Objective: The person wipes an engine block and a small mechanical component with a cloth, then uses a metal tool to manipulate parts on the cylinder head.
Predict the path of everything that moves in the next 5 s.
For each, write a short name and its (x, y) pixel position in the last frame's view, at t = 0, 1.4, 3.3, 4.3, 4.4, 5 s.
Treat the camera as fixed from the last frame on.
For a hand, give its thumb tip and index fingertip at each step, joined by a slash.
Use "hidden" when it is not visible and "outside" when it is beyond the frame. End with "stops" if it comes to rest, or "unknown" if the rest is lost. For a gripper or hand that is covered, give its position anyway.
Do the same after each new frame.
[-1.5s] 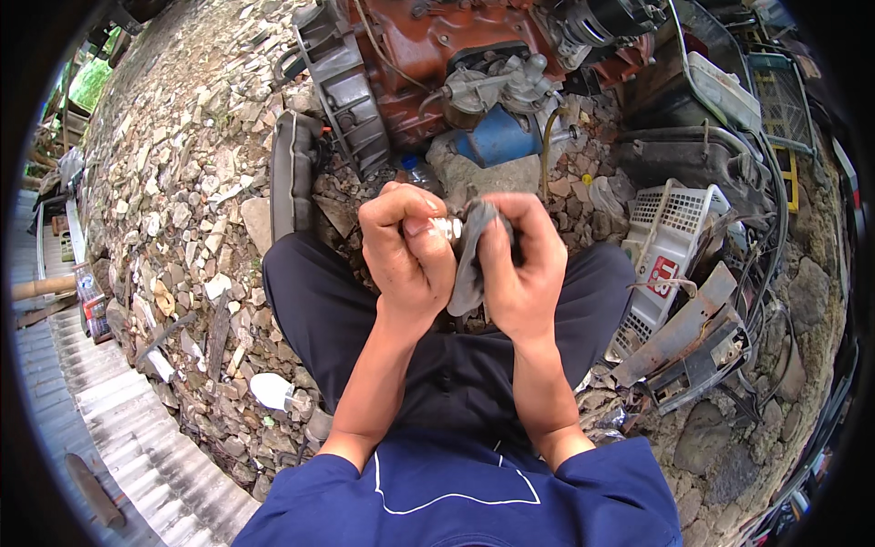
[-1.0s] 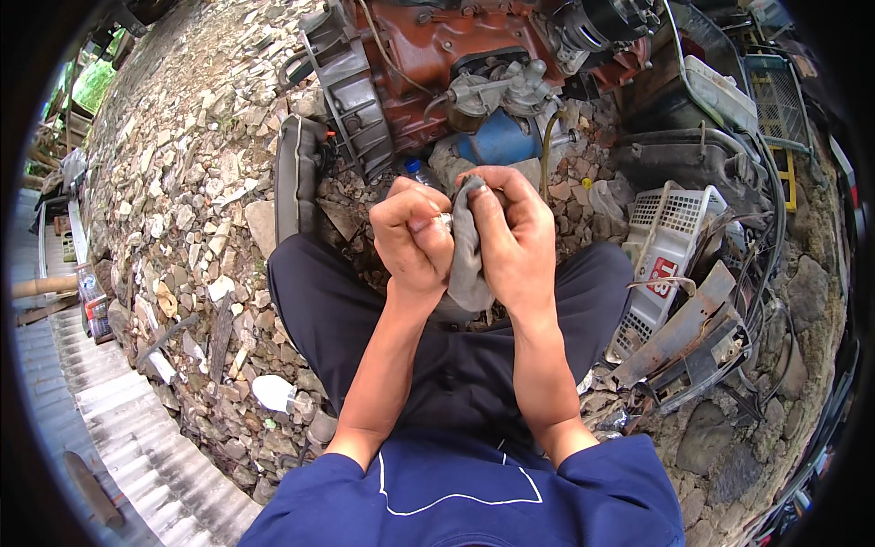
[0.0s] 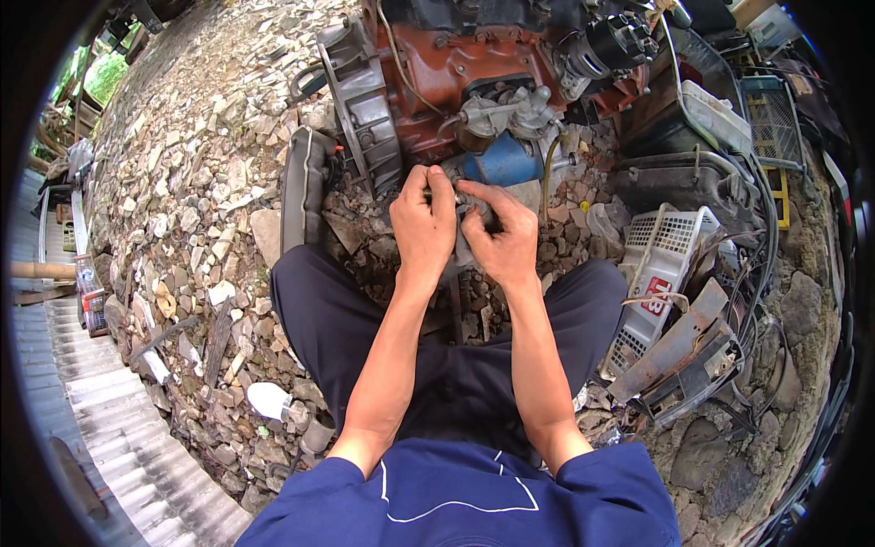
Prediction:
spark plug: hidden (469, 207) (474, 169) outside stops
grey cloth rag: (468, 232) (472, 267) (473, 245) (494, 137) (504, 130) (495, 131)
left hand: (438, 167)/(437, 191) (460, 190)/(457, 196) (444, 173)/(445, 199) outside outside outside
right hand: (475, 207)/(466, 182) (484, 218)/(479, 203) (503, 164)/(502, 160) outside outside outside

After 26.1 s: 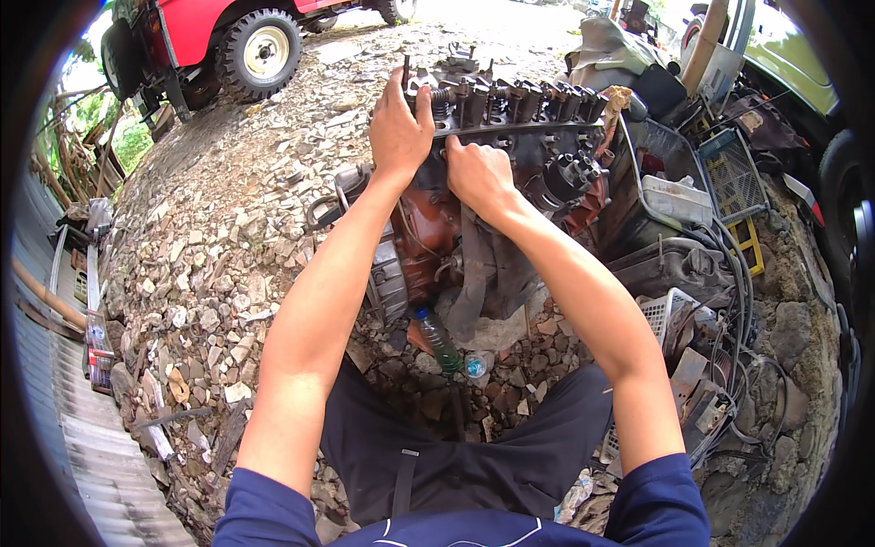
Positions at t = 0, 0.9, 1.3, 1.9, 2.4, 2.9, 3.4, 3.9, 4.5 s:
grey cloth rag: (485, 271) (484, 270) (484, 267) (485, 266) (500, 268) (552, 300) (588, 359) (707, 458) (738, 527)
left hand: (426, 88)/(398, 68) (426, 88)/(398, 70) (425, 89)/(397, 69) (425, 88)/(397, 67) (416, 84)/(391, 62) (557, 294)/(558, 276) (629, 300)/(607, 323) (739, 436)/(739, 424) unknown
right hand: (455, 158)/(459, 154) (449, 156)/(462, 160) (445, 151)/(459, 160) (442, 150)/(458, 158) (528, 202)/(535, 217) (572, 266)/(559, 272) (640, 310)/(616, 312) (758, 439)/(743, 433) unknown

